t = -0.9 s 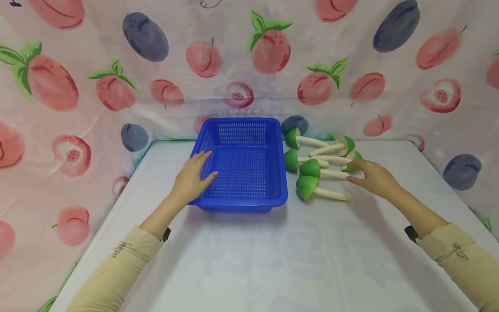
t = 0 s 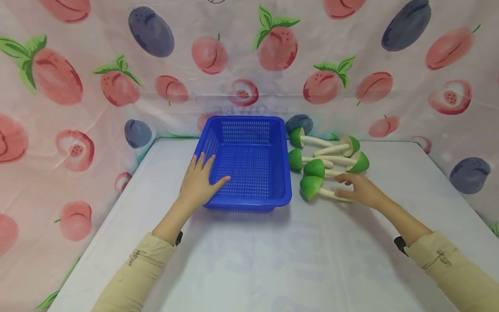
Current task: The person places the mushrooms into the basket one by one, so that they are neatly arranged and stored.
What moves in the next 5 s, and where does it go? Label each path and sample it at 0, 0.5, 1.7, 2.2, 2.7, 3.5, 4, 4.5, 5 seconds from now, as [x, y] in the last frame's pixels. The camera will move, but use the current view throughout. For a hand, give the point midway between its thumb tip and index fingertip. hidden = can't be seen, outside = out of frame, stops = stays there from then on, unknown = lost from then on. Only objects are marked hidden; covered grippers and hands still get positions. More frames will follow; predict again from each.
green-capped toy mushroom: [324, 192] [324, 192] [324, 189] [321, 179] [315, 166] [280, 138] [254, 129] [237, 112] [227, 107]
left hand: [223, 166] [221, 166] [222, 168] [220, 169] [212, 168] unknown
right hand: [334, 187] [332, 193] [331, 193] [326, 183] [319, 171] [289, 144] [266, 134] [246, 121] [233, 117]

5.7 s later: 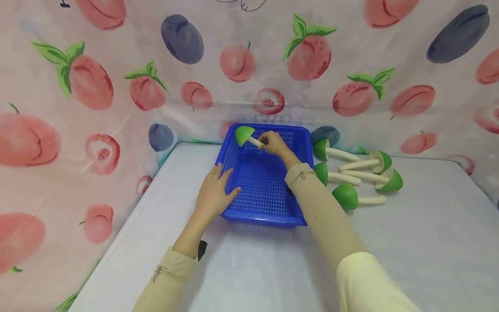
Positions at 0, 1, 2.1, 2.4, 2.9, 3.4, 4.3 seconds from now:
green-capped toy mushroom: [253, 140] [257, 151] stops
right hand: [258, 146] [266, 152] [257, 134] [254, 123] [264, 121] [292, 140] [345, 181]

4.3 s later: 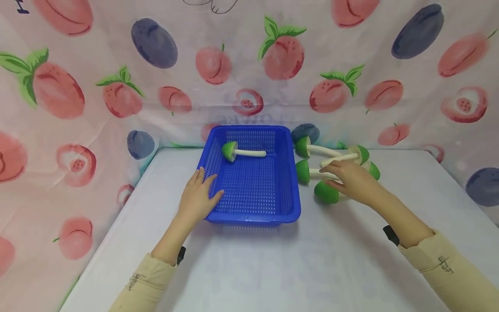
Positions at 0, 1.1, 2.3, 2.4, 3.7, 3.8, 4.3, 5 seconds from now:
green-capped toy mushroom: [334, 192] [334, 192] [340, 204] [341, 205] [348, 198] [349, 196] [354, 184] [341, 165]

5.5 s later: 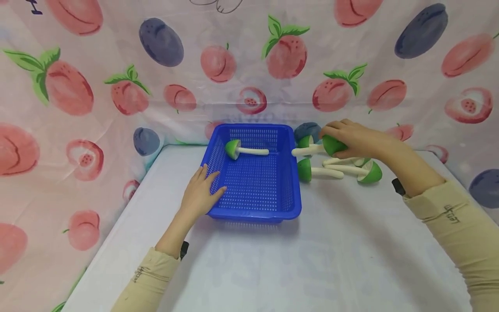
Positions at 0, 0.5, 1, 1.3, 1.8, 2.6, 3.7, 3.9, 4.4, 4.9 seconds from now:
green-capped toy mushroom: [320, 147] [304, 143] [275, 138] [258, 125] [243, 115] [247, 147] [260, 155] stops
right hand: [328, 149] [315, 145] [284, 142] [267, 131] [252, 122] [260, 148] [268, 148] [267, 145] stops

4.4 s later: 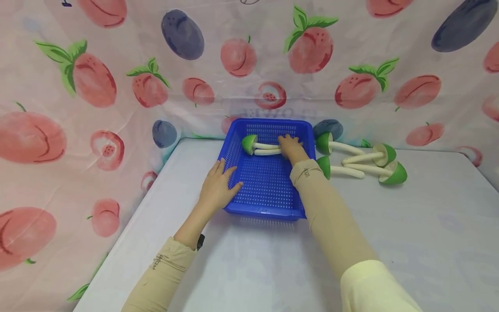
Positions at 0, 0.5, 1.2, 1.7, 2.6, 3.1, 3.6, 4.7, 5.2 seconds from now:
green-capped toy mushroom: [338, 170] [338, 170] [338, 170] [338, 170] [338, 170] [338, 170] [343, 171] [346, 161] [348, 154]
right hand: [284, 144] [282, 143] [281, 137] [293, 133] [333, 160] [341, 168] [340, 171] [345, 162] [344, 152]

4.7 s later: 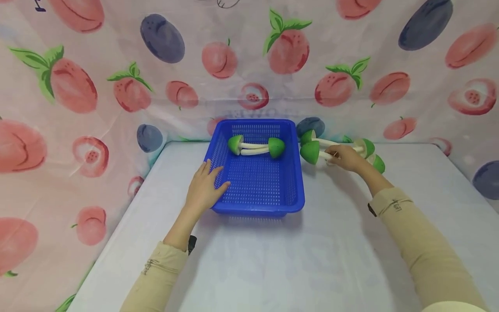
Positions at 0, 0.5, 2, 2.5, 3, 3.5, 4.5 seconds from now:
green-capped toy mushroom: [323, 155] [324, 151] [288, 124] [268, 115] [247, 110] [237, 119] [229, 136]
right hand: [327, 158] [325, 148] [290, 124] [275, 117] [257, 114] [249, 122] [240, 138]

